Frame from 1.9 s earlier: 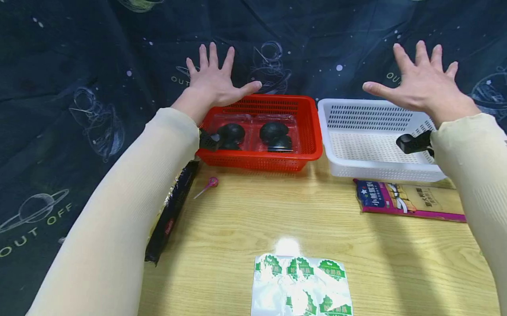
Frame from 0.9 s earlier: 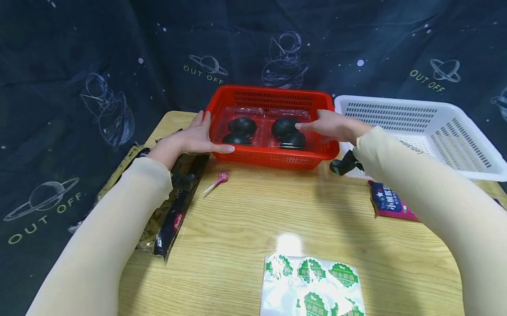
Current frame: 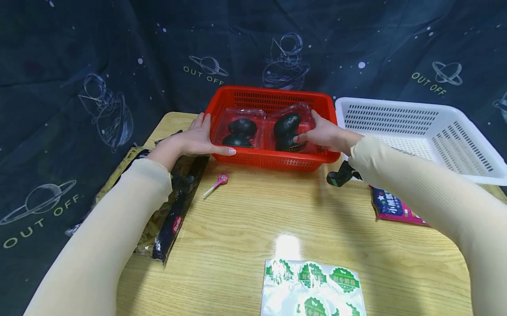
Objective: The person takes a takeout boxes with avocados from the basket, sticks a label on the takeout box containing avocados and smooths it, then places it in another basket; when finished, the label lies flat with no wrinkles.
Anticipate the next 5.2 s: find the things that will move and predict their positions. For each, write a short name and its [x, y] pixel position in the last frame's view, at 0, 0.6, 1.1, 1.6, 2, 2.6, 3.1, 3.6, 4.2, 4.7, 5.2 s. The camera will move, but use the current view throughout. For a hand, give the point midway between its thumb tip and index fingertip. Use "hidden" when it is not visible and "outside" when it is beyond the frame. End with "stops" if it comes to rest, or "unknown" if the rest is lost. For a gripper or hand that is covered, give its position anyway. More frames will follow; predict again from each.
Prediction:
clear plastic box of two avocados: [289, 128] [290, 127] [310, 102] [332, 188] [324, 217] [316, 214] [315, 214] [316, 211] stops
right hand: [294, 125] [290, 120] [320, 93] [353, 177] [341, 211] [330, 207] [329, 209] [330, 209] [332, 182] [331, 187] [343, 200]

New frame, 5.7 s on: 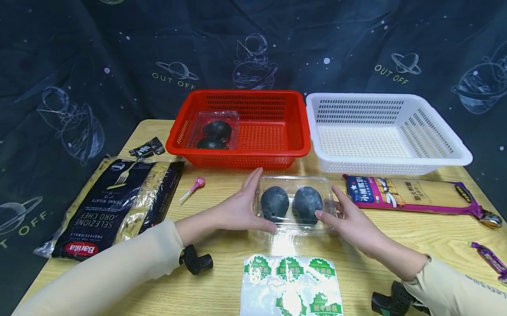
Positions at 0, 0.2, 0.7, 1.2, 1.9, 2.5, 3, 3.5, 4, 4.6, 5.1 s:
round green and white label: [257, 267] [257, 267] [257, 267] [257, 267] [257, 267] [257, 267] [265, 267] [264, 263] [264, 263] [267, 263] [293, 218]
white sheet of green labels: [290, 287] [290, 287] [290, 287] [290, 287] [290, 287] [283, 296] [289, 294] [293, 289] [294, 288] [293, 289] [295, 285]
left hand: [263, 194] [264, 201] [261, 198] [259, 199] [255, 266] [252, 265] [253, 269] [253, 266] stops
right hand: [316, 196] [316, 198] [316, 205] [318, 206] [283, 272] [262, 267] [259, 264] [257, 257] [256, 252] [259, 255] [282, 210]

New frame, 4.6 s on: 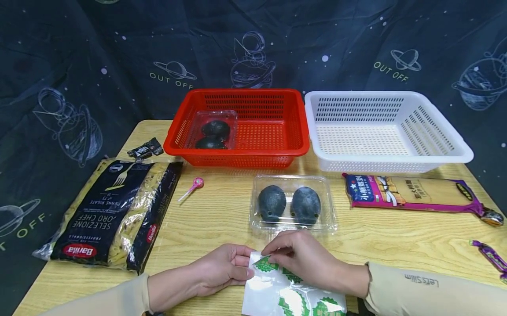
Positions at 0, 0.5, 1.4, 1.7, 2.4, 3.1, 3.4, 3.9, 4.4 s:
round green and white label: [265, 264] [290, 218] [293, 200] [293, 201] [293, 200] [288, 202] stops
left hand: [251, 266] [252, 265] [261, 205] [269, 197] stops
right hand: [258, 256] [280, 211] [281, 194] [280, 194] [279, 195] [277, 213] [271, 219] [271, 218] [274, 215]

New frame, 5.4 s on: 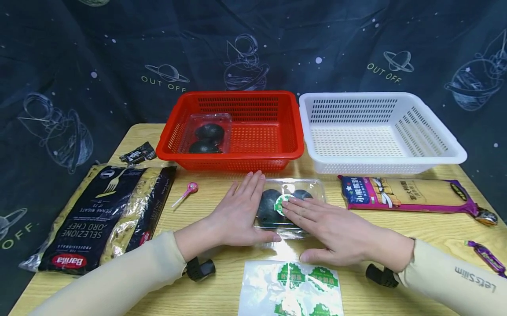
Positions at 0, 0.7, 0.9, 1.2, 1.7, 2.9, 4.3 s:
right hand: [283, 232] [282, 230] [288, 229] [299, 227] [288, 227] [277, 218] [271, 231]

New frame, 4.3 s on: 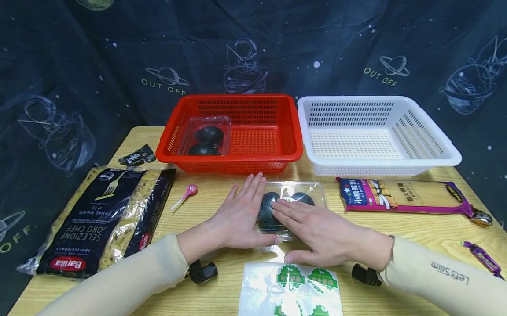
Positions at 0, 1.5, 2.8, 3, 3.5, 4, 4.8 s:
right hand: [271, 232] [288, 225] [287, 224] [276, 221] [268, 234] [259, 225] [293, 221]

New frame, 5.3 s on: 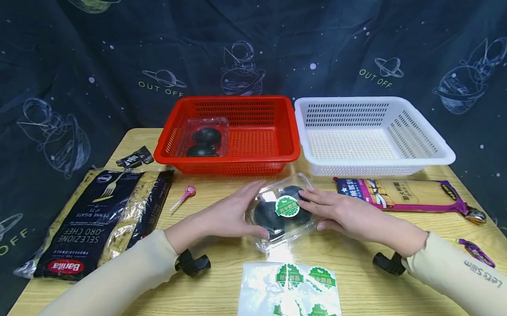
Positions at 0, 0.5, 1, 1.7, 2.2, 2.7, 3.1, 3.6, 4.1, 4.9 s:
left hand: [260, 205] [266, 210] [270, 207] [275, 208] [275, 208] [274, 208] [274, 208] [293, 159] [304, 141] [302, 143]
right hand: [299, 214] [294, 206] [291, 212] [306, 207] [304, 199] [302, 194] [301, 194] [300, 194] [301, 193] [307, 188]

